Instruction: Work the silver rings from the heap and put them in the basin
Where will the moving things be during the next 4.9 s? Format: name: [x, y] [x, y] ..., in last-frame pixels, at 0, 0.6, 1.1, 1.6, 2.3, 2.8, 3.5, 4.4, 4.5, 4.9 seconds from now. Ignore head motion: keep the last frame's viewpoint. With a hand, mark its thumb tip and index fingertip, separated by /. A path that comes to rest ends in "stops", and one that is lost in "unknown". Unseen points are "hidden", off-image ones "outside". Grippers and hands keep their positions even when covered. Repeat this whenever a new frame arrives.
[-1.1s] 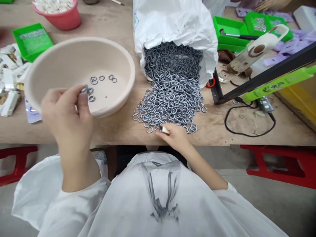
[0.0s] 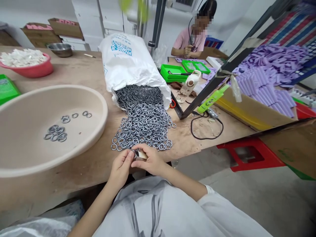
small blade with white handle: [141, 155] [142, 154] [144, 151] [139, 152] [144, 150] [138, 145] [144, 141] [140, 147] stops
silver ring: [134, 153] [136, 153] [137, 159] [132, 152] [137, 160] hidden hidden hidden hidden hidden
left hand: [134, 152]/[135, 160] [138, 154]/[139, 160] [139, 151]/[138, 161] [133, 146]/[132, 154] [138, 155]/[135, 166] [83, 142]/[77, 125] [125, 149]/[127, 145] [133, 151]/[133, 153] [134, 150]/[134, 154] [130, 148]/[131, 158]
right hand: [131, 162]/[132, 150] [133, 161]/[134, 157] [136, 150]/[140, 155] [135, 155]/[142, 160] [137, 152]/[138, 153] [138, 147]/[138, 144] [140, 143]/[142, 138] [131, 148]/[134, 149] stops

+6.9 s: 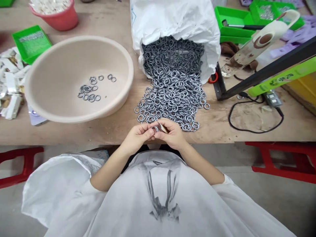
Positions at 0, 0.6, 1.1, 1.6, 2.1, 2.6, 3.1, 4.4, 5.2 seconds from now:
small blade with white handle: [162, 128] [157, 132] [162, 125] [166, 120] [162, 125] [162, 128] [163, 126] [161, 128] [165, 126]
silver ring: [156, 129] [153, 127] [140, 131] hidden hidden hidden hidden hidden hidden
silver ring: hidden hidden hidden hidden [153, 126] [154, 129] [153, 133] hidden hidden
silver ring: hidden hidden hidden hidden hidden hidden hidden [152, 127] [158, 123]
left hand: [156, 129]/[155, 134] [154, 122]/[151, 132] [133, 123]/[137, 130] [141, 121]/[142, 118] [154, 123]/[155, 126] [154, 123]/[156, 131] [153, 125]/[153, 135] [155, 122]/[156, 127] [160, 124]/[158, 128]
right hand: [153, 136]/[149, 127] [156, 134]/[161, 139] [169, 115]/[172, 127] [166, 120]/[164, 123] [153, 130]/[151, 123] [151, 137]/[152, 124] [160, 129]/[163, 134] [154, 132]/[152, 124] [157, 126]/[157, 122]

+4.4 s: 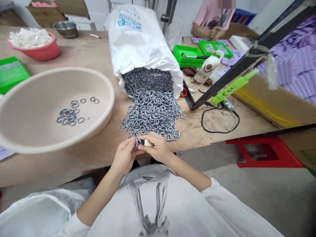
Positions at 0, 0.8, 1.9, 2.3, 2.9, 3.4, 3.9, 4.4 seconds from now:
small blade with white handle: [145, 142] [149, 140] [144, 134] [144, 135] hidden hidden [156, 130] [151, 134]
silver ring: [137, 142] [142, 138] [139, 133] [142, 132] hidden hidden hidden hidden
left hand: [138, 138]/[141, 142] [143, 139]/[143, 142] [141, 125]/[139, 136] [143, 125]/[139, 135] [86, 116]/[80, 107] [132, 124]/[132, 125] [144, 134]/[143, 132] [145, 133]/[145, 139]
right hand: [139, 147]/[137, 139] [141, 141]/[141, 137] [141, 136]/[146, 141] [139, 138]/[148, 144] [157, 125]/[159, 133] [157, 127]/[159, 134] [146, 130]/[148, 135] [142, 138]/[142, 134]

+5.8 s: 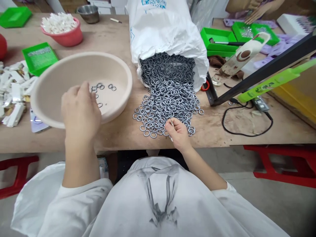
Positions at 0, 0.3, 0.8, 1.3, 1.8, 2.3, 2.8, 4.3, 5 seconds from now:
small blade with white handle: [172, 124] [174, 124] [169, 123] [167, 127] [160, 130] hidden hidden [160, 135] [157, 130]
silver ring: hidden hidden [158, 125] [157, 127] [156, 129] [161, 139] hidden hidden hidden
silver ring: hidden hidden hidden hidden hidden hidden hidden [155, 134] [155, 126]
left hand: [101, 97]/[98, 87] [139, 116]/[146, 113] [157, 128]/[157, 129] [160, 128]/[159, 135] [159, 126]/[154, 134] [162, 132]/[156, 143] [128, 116]/[135, 109] [160, 132]/[158, 135] [158, 122]/[153, 131]
right hand: [166, 123]/[167, 128] [169, 125]/[168, 130] [159, 125]/[159, 121] [158, 127]/[156, 127] [156, 133]/[163, 139] [168, 119]/[174, 130] [171, 121]/[170, 130] [154, 139]/[148, 129] [156, 131]/[159, 139]

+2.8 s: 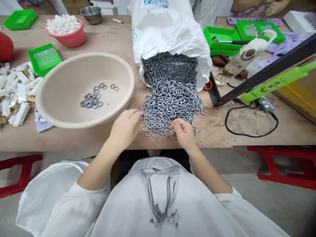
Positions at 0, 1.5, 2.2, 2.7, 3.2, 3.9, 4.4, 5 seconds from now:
small blade with white handle: hidden [162, 135] [159, 130] [167, 128] [175, 125] [169, 127] [168, 129] [166, 125]
silver ring: hidden [157, 134] [157, 127] [159, 133] hidden hidden hidden hidden
silver ring: hidden hidden hidden hidden hidden [149, 123] [161, 128] [157, 129]
left hand: [130, 117]/[137, 109] [161, 132]/[160, 135] [160, 122]/[155, 131] [164, 129]/[158, 139] unknown
right hand: [173, 121]/[172, 130] [155, 140]/[150, 129] [158, 131]/[161, 139] [168, 121]/[169, 129] [168, 124]/[168, 131] [159, 129]/[160, 126] [161, 130]/[155, 129] [165, 125]/[162, 131]

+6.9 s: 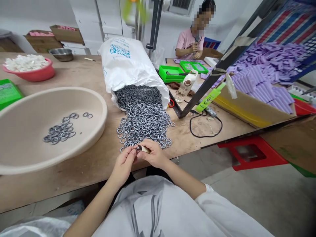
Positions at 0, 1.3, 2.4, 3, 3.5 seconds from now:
silver ring: hidden hidden [130, 145] [139, 151] [135, 151]
left hand: [139, 149]/[139, 154] [136, 143]/[135, 151] [130, 144]/[130, 145] [139, 149]/[138, 158] [137, 149]/[135, 159]
right hand: [137, 156]/[134, 150] [134, 154]/[144, 157] [143, 142]/[144, 147] [137, 152]/[136, 149] [136, 155]/[145, 159]

